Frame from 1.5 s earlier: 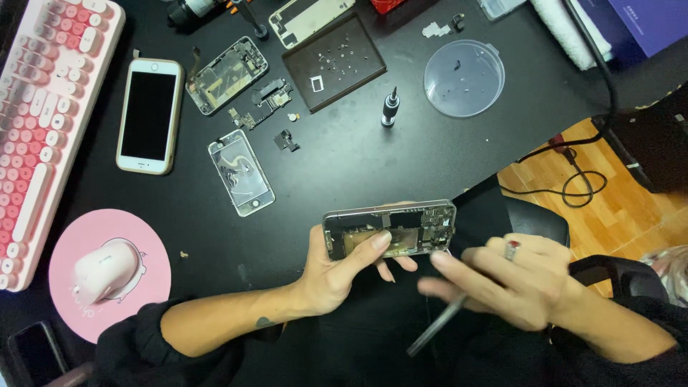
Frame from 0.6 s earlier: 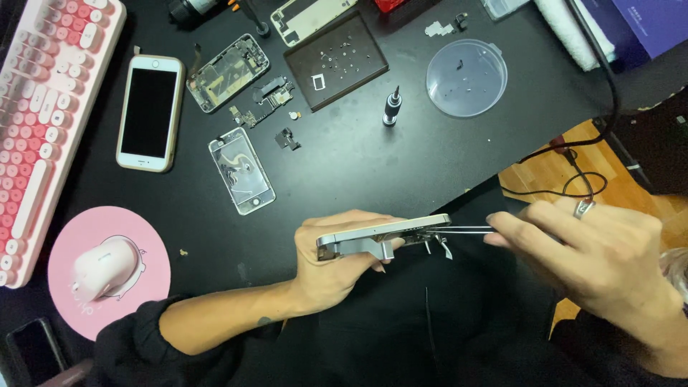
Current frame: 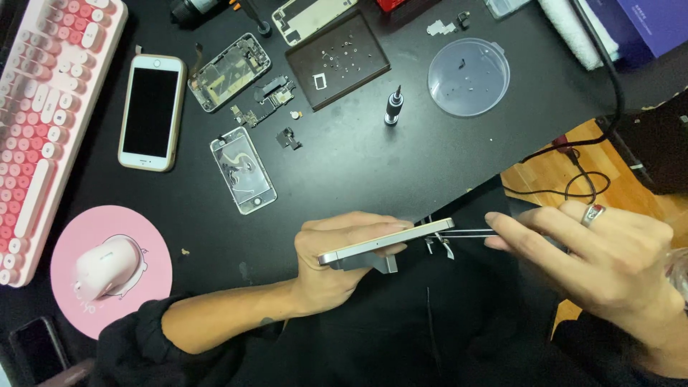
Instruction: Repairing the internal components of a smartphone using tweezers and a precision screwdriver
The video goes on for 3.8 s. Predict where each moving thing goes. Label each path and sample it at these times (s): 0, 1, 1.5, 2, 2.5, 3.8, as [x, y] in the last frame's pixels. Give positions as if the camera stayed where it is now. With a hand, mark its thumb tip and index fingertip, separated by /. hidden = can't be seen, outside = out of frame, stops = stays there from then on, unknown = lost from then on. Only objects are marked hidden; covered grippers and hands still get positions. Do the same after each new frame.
opened smartphone chassis with logic board: [386, 243] [386, 254] [386, 248] [383, 236] [389, 241] [406, 202]
metal tweezers: [478, 233] [481, 238] [472, 244] [475, 236] [473, 235] [476, 213]
left hand: [396, 249]/[400, 230] [386, 263]/[400, 237] [402, 256]/[402, 234] [397, 246]/[397, 239] [399, 249]/[400, 229] [414, 223]/[423, 205]
right hand: [493, 233]/[490, 209] [491, 238]/[494, 216] [486, 243]/[489, 225] [494, 240]/[489, 215] [491, 236]/[494, 225] [439, 189]/[434, 186]

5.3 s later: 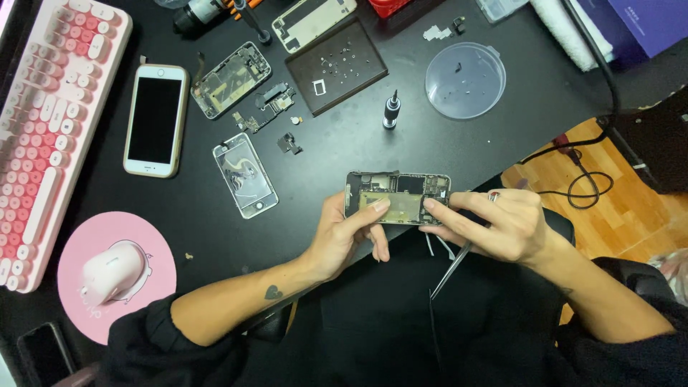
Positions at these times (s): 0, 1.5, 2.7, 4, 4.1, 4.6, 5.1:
opened smartphone chassis with logic board: [398, 199] [398, 199] [398, 202] [398, 203] [397, 204] [367, 187] [369, 195]
metal tweezers: [457, 261] [453, 261] [453, 267] [451, 267] [451, 269] [494, 159] [502, 134]
left hand: [385, 204]/[391, 211] [385, 204]/[394, 209] [383, 210]/[393, 213] [383, 209]/[393, 218] [382, 202]/[392, 215] [371, 163]/[367, 161] [362, 163]/[355, 168]
right hand: [436, 217]/[432, 207] [435, 218]/[431, 206] [434, 223]/[428, 209] [433, 221]/[427, 210] [430, 224]/[426, 211] [482, 164]/[469, 147] [521, 133]/[491, 127]

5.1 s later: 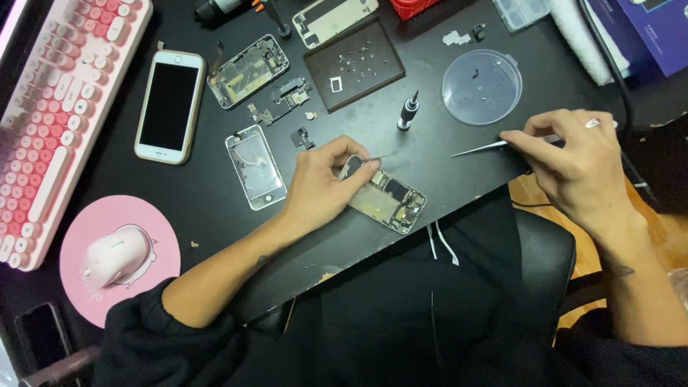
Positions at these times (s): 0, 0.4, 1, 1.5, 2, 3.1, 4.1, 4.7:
opened smartphone chassis with logic board: [382, 195] [381, 195] [399, 182] [406, 184] stops
metal tweezers: [516, 142] [531, 126] stops
precision screwdriver: [409, 112] [409, 112] [409, 112] [421, 111] [413, 165] [400, 164] [394, 165] [394, 165]
left hand: [376, 162]/[368, 166] [378, 170]/[371, 157] [391, 211]/[368, 157] [373, 187]/[369, 164] [369, 180]/[363, 158] stops
right hand: [535, 143]/[506, 134] [547, 131]/[507, 122] [418, 135]/[437, 80] [425, 125]/[414, 97] [425, 175]/[440, 168] [430, 172]/[434, 170] [418, 175]/[427, 171] [415, 178]/[426, 171]

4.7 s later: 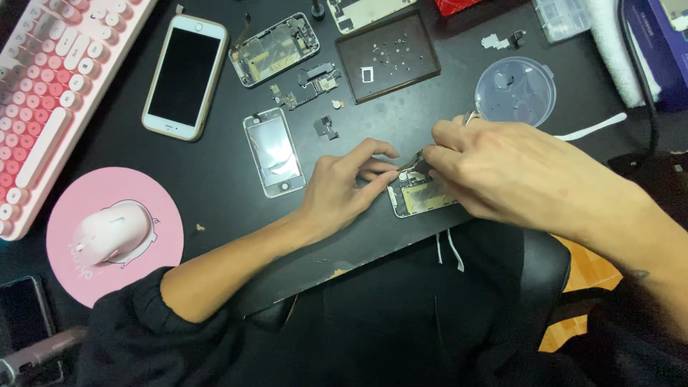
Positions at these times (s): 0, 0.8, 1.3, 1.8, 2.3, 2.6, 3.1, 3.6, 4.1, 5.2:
precision screwdriver: [424, 164] hidden hidden hidden hidden hidden hidden hidden [537, 113] hidden
left hand: [395, 176]/[394, 158] [388, 176]/[393, 159] [389, 178]/[395, 155] [393, 178]/[394, 158] [392, 178]/[392, 159] [392, 177]/[394, 157] [394, 177]/[395, 159] [397, 177]/[394, 172] stops
right hand: [445, 180]/[458, 174] [403, 175]/[435, 170] [409, 168]/[426, 151] [426, 198]/[410, 171] [381, 187]/[411, 153] [406, 196]/[399, 150] [411, 176]/[426, 160] [430, 175]/[454, 171] [559, 132]/[518, 95] [547, 140]/[517, 110]

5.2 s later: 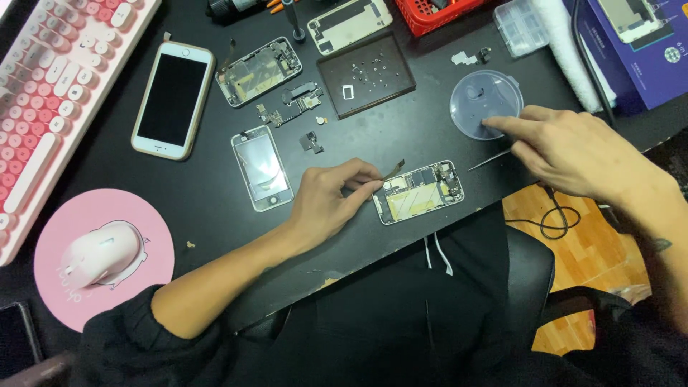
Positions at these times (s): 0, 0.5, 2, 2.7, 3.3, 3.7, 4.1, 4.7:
precision screwdriver: hidden hidden hidden [514, 123] [549, 78] [543, 76] [536, 92] [536, 92]
left hand: [379, 184]/[378, 181] [380, 185]/[379, 180] [380, 184]/[379, 182] [381, 185]/[379, 181] [381, 184]/[378, 181] [380, 184]/[380, 180] [403, 214]/[389, 159] [376, 216]/[384, 125]
right hand: [517, 145]/[488, 119] [516, 142]/[486, 119] [506, 142]/[480, 117] [517, 126]/[494, 110] [536, 85]/[543, 62] [535, 76]/[543, 50] [520, 167]/[523, 132] [516, 159]/[513, 153]

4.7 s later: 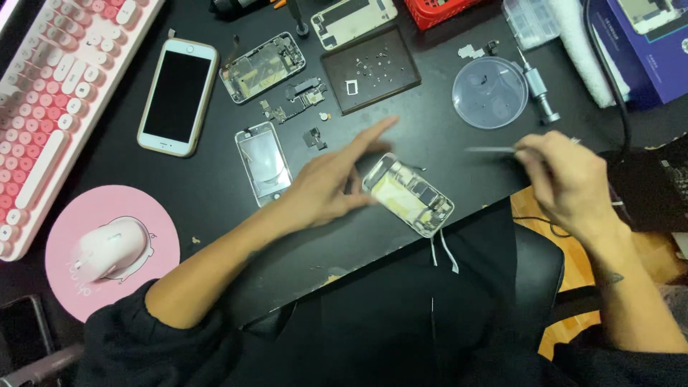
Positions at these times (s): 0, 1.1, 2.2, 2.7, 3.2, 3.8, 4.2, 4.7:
opened smartphone chassis with logic board: [409, 195] [410, 208] [417, 212] stops
metal tweezers: [511, 151] [547, 206] [573, 207] [570, 206] [565, 207] [575, 206] [573, 207] [556, 206]
left hand: [378, 213]/[385, 121] [409, 255]/[425, 145] [422, 262]/[437, 153] [418, 263]/[440, 154] [418, 262]/[440, 157] [421, 265]/[441, 156] [419, 263]/[441, 156] [425, 258]/[443, 160]
right hand: [522, 155]/[519, 148] [502, 203]/[510, 200] [504, 201]/[511, 196] [501, 200]/[511, 196] [503, 199]/[512, 200] [504, 200]/[513, 197] [504, 201]/[513, 198] [494, 205]/[504, 198]

